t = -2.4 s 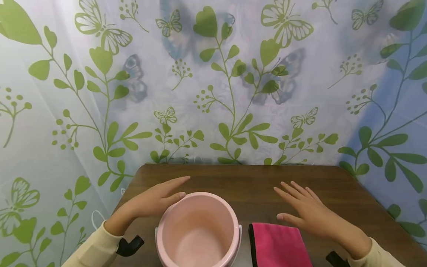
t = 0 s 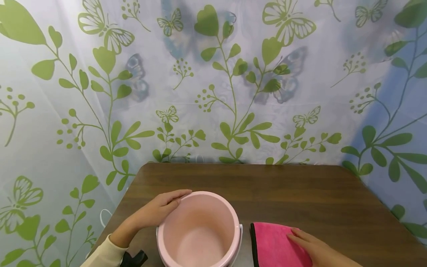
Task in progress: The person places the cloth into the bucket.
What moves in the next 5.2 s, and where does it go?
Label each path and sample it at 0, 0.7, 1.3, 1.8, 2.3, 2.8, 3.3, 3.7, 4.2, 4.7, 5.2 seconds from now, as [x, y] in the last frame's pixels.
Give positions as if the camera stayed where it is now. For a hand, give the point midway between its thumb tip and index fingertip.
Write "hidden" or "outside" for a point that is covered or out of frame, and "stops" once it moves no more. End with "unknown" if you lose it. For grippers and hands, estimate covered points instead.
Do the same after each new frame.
pink cloth with black trim: [281, 248] [280, 248] [280, 246] [280, 237] [278, 219] [276, 207] [273, 198] [266, 193] [250, 192] [233, 192] [215, 205]
right hand: [295, 256] [294, 256] [296, 249] [296, 238] [295, 221] [295, 207] [292, 198] [285, 192] [269, 187] [253, 186] [235, 193]

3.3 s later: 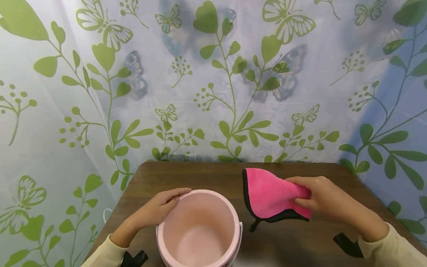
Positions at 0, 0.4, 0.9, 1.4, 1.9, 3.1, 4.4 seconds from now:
pink cloth with black trim: [272, 195] [266, 190] [250, 189] [233, 189] [214, 202] [200, 232] [203, 240]
right hand: [291, 195] [284, 190] [269, 185] [252, 183] [235, 190] [213, 216] [205, 230]

